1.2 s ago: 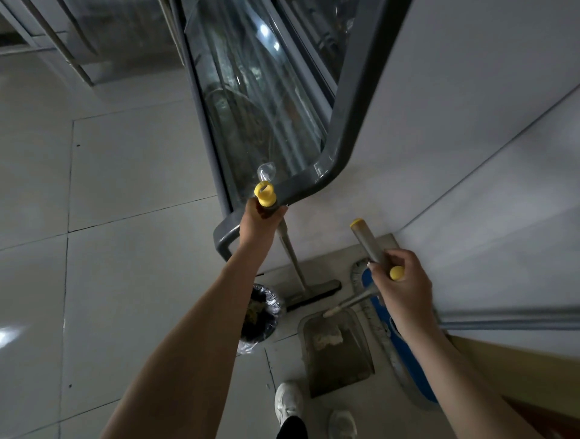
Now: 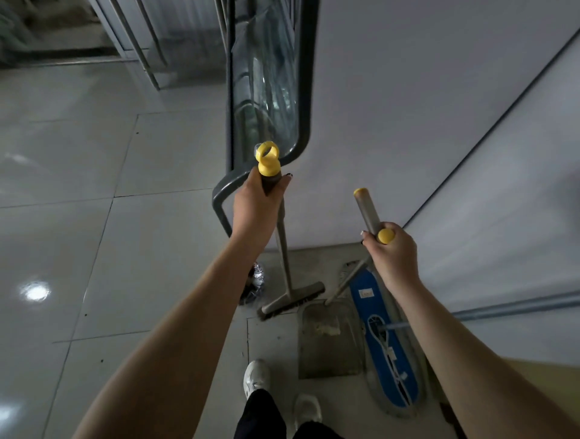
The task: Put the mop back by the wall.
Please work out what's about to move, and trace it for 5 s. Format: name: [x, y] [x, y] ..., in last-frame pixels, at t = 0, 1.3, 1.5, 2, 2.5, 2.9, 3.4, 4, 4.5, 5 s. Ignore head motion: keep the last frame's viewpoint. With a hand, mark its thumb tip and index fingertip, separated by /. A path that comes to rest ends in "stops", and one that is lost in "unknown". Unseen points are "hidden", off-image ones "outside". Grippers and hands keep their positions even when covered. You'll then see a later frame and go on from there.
grey broom with yellow hanging loop: [282, 237] [173, 302] [195, 289] [218, 274] [242, 256] [257, 238] [273, 213] [288, 194] [287, 190] [283, 164]
long-handled grey dustpan: [330, 331] [273, 299] [270, 284] [276, 266] [279, 258] [290, 255] [290, 255] [290, 255] [292, 261] [282, 258]
left hand: [285, 174]/[274, 179] [184, 232]/[176, 236] [206, 231]/[194, 238] [233, 230]/[224, 232] [254, 214]/[245, 218] [263, 202]/[255, 205] [282, 176]/[273, 177] [298, 179]/[293, 166] [297, 159]/[293, 146] [279, 176]/[273, 170]
right hand: [364, 230]/[370, 235] [300, 203]/[314, 202] [288, 190]/[303, 187] [284, 171]/[297, 158] [280, 166]/[291, 153] [283, 174]/[298, 161] [282, 156]/[278, 165] [280, 141]/[283, 136] [283, 180]/[288, 171] [278, 145]/[282, 136]

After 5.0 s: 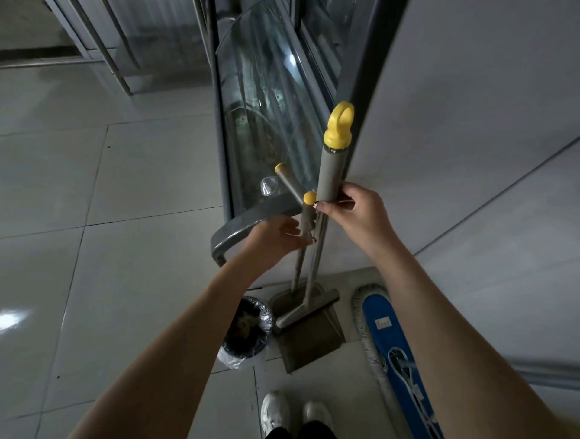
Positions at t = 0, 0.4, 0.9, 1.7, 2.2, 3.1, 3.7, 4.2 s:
grey broom with yellow hanging loop: [321, 228] [317, 205] [328, 209] [340, 225] [341, 232] [332, 235] [334, 239] [337, 248]
long-handled grey dustpan: [308, 326] [310, 316] [312, 316] [322, 325] [321, 329] [318, 331] [311, 334] [311, 344]
left hand: [311, 239]/[298, 225] [325, 242]/[299, 214] [333, 242]/[307, 216] [339, 254]/[318, 232] [339, 257]/[322, 235] [333, 266]/[319, 245] [332, 263]/[322, 240] [331, 266]/[320, 248]
right hand: [313, 205]/[316, 188] [310, 186]/[314, 168] [325, 187]/[330, 167] [342, 201]/[348, 185] [342, 211]/[355, 194] [330, 220]/[333, 200] [330, 223]/[344, 210] [337, 240]/[344, 220]

